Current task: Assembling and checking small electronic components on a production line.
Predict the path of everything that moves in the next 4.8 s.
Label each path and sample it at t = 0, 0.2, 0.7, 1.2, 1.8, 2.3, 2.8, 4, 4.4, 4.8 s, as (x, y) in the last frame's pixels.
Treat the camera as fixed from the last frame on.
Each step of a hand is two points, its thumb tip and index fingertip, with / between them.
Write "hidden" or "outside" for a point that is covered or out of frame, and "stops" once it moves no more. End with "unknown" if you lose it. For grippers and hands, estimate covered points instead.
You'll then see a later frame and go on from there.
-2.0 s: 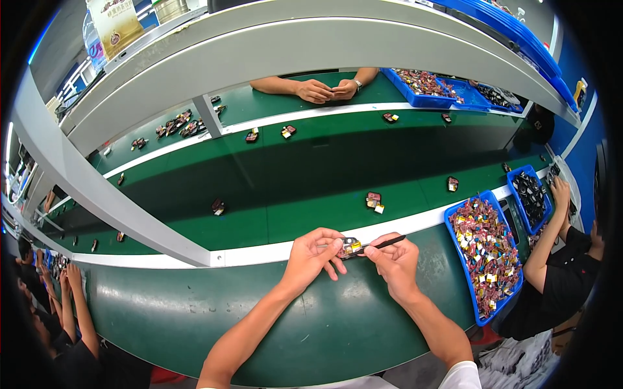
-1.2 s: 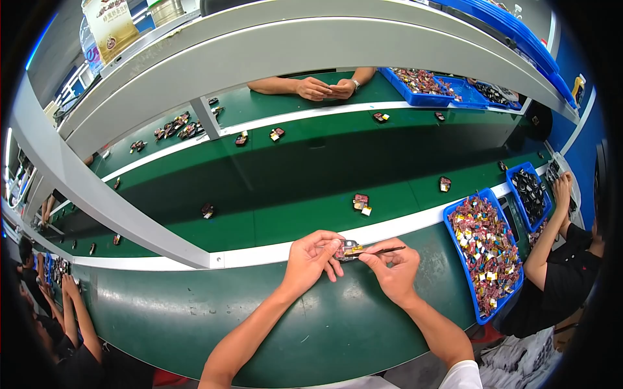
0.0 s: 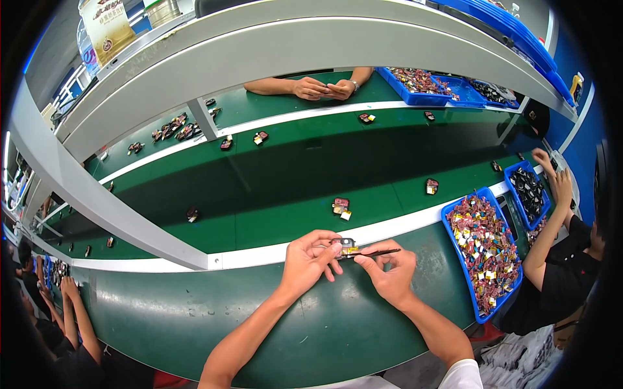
black tweezers: (376, 253) (376, 258) (371, 264) (367, 275) (364, 275) (369, 259) (368, 258) (373, 255) (381, 246) (383, 246)
small black electronic module with battery: (346, 248) (349, 248) (350, 249) (349, 251) (349, 257) (259, 208) (224, 215) stops
small black electronic module with battery: (341, 207) (341, 207) (341, 207) (341, 207) (341, 207) (341, 207) (306, 220) (342, 250) (348, 249) (349, 248)
left hand: (338, 244)/(341, 239) (340, 244)/(343, 239) (343, 246)/(343, 240) (347, 253)/(346, 241) (340, 254)/(340, 247) (247, 196)/(239, 188) (299, 213)/(298, 208) (334, 242)/(331, 246) (339, 242)/(338, 246) (339, 241)/(341, 243)
right hand: (359, 256)/(366, 252) (359, 259)/(365, 255) (358, 263)/(363, 261) (359, 269)/(357, 270) (353, 270)/(355, 271) (360, 258)/(365, 257) (358, 258)/(364, 256) (360, 258)/(366, 255) (366, 252)/(370, 246) (368, 253)/(372, 246)

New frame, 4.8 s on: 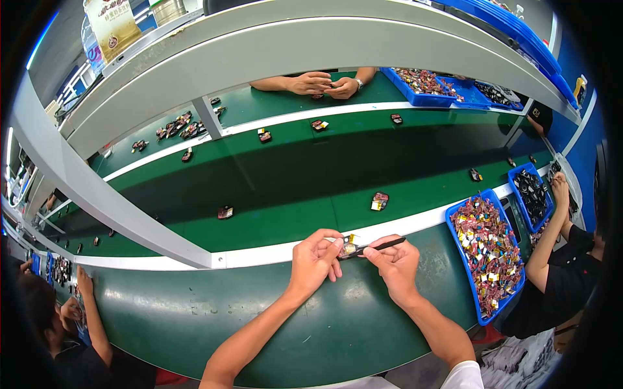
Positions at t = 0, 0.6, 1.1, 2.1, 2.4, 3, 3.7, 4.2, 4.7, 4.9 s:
black tweezers: (383, 245) (383, 248) (382, 250) (373, 268) (371, 268) (373, 254) (373, 251) (380, 247) stops
small black electronic module with battery: (348, 247) (353, 249) (355, 251) (351, 250) (350, 250) (230, 209) stops
small black electronic module with battery: (380, 201) (380, 201) (380, 201) (380, 201) (380, 201) (380, 201) (314, 226) (338, 254) (342, 253) (345, 253)
left hand: (339, 241)/(341, 242) (343, 242)/(351, 240) (345, 245)/(352, 241) (348, 249)/(351, 244) (343, 247)/(345, 242) (317, 197)/(317, 192) (304, 218)/(299, 219) (333, 243)/(332, 242) (336, 245)/(337, 242) (337, 247)/(339, 242)
right hand: (367, 252)/(372, 245) (366, 251)/(372, 246) (366, 253)/(371, 248) (360, 266)/(362, 267) (357, 264)/(360, 264) (361, 256)/(366, 251) (361, 254)/(366, 249) stops

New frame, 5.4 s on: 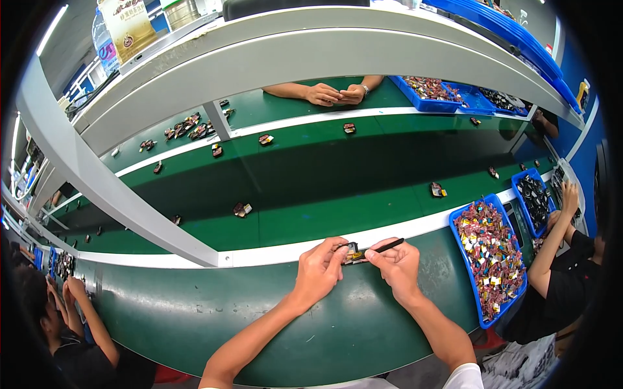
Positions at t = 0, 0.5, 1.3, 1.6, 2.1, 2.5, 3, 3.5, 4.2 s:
black tweezers: (383, 248) (383, 248) (385, 256) (383, 258) (383, 259) (381, 260) (376, 269) (371, 278) (370, 282)
right hand: (369, 254)/(373, 250) (368, 254)/(373, 250) (369, 258)/(374, 254) (368, 259)/(373, 257) (366, 261)/(372, 258) (365, 262)/(371, 258) (361, 268)/(365, 266) (359, 272)/(360, 273) (360, 275)/(359, 277)

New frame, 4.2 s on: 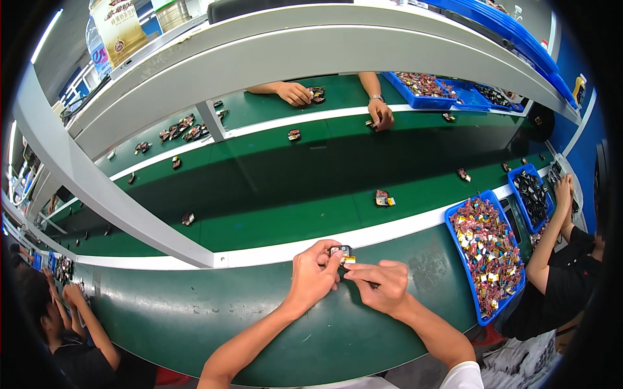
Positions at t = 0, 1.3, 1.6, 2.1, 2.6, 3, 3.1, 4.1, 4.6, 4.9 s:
black tweezers: (366, 280) (363, 280) (366, 275) (373, 248) (373, 246) (380, 237) (380, 238) (377, 248) (382, 243) (383, 243)
small black electronic module with battery: (342, 256) (341, 259) (342, 261) (274, 210) (263, 213) stops
small black electronic module with battery: (384, 198) (384, 198) (384, 198) (384, 198) (355, 206) (343, 219) (341, 223) (351, 244) stops
left hand: (341, 253)/(342, 248) (336, 254)/(338, 251) (336, 255)/(338, 253) (268, 203)/(263, 201) (344, 199)/(346, 194) (326, 215)/(326, 214) (322, 220)/(322, 220) (343, 239)/(343, 240) (346, 239)/(346, 236) (345, 240)/(345, 235)
right hand: (356, 273)/(354, 275) (349, 277)/(351, 276) (350, 275)/(353, 273) (366, 250)/(368, 247) (366, 248)/(369, 246) (370, 243)/(375, 237) (369, 244)/(374, 238) (365, 250)/(371, 245) (371, 245)/(374, 242) (371, 246)/(375, 240)

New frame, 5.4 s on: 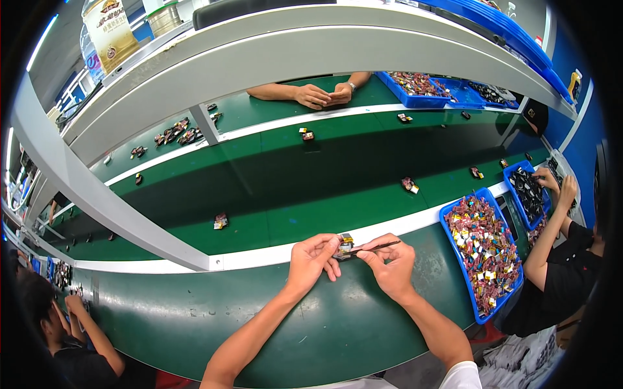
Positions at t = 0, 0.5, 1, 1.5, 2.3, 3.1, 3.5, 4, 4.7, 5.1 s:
black tweezers: (375, 248) (373, 250) (372, 250) (372, 250) (367, 258) (361, 272) (360, 271) (367, 253) (358, 263) (363, 252)
small black electronic module with battery: (344, 247) (345, 250) (344, 250) (345, 252) (342, 248) (339, 247) (340, 252) (294, 210) (250, 208) (250, 208)
small black electronic module with battery: (410, 185) (410, 185) (410, 185) (410, 185) (410, 185) (410, 185) (410, 185) (410, 185) (352, 197) (345, 218)
left hand: (335, 239)/(342, 240) (335, 242)/(344, 240) (336, 243)/(344, 242) (336, 243)/(343, 244) (334, 240)/(341, 240) (343, 245)/(342, 240) (340, 246)/(339, 244) (287, 208)/(285, 208) (341, 192)/(335, 187) (329, 212)/(326, 213)
right hand: (360, 251)/(365, 247) (358, 253)/(363, 249) (357, 253)/(363, 249) (357, 255)/(362, 249) (354, 260)/(359, 258) (359, 266)/(355, 267) (356, 267)/(352, 267) (357, 255)/(361, 254) (348, 261)/(351, 259) (351, 256)/(357, 254)

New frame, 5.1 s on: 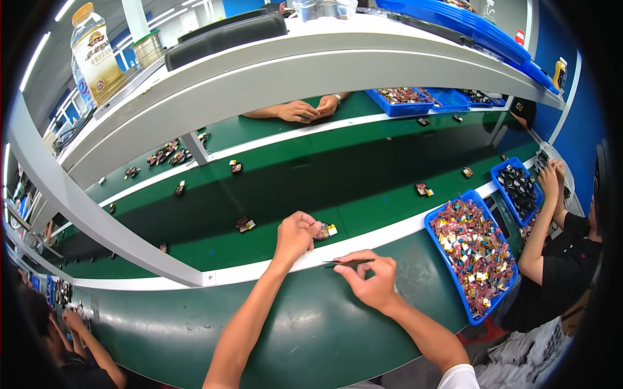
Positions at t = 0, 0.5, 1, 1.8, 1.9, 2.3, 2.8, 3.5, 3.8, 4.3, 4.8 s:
black tweezers: (350, 262) (364, 249) (363, 249) (366, 248) (368, 248) (369, 251) (368, 255) (366, 258) stops
small black electronic module with battery: (324, 231) (325, 255) (326, 256) (330, 253) (330, 253) (330, 252) (331, 252) (330, 251) (328, 253) stops
left hand: (317, 225)/(314, 226) (326, 248)/(325, 247) (326, 248)/(325, 248) (328, 249)/(334, 242) (328, 251)/(335, 242) (327, 250)/(334, 242) (325, 250)/(333, 240) (325, 249)/(332, 238) (324, 248)/(331, 242) (324, 246)/(330, 243) (320, 244)/(328, 242)
right hand: (339, 266)/(344, 264) (351, 254)/(356, 250) (350, 253)/(355, 250) (354, 254)/(358, 248) (354, 253)/(359, 247) (354, 254)/(359, 251) (352, 258)/(359, 254) (350, 258)/(356, 256) stops

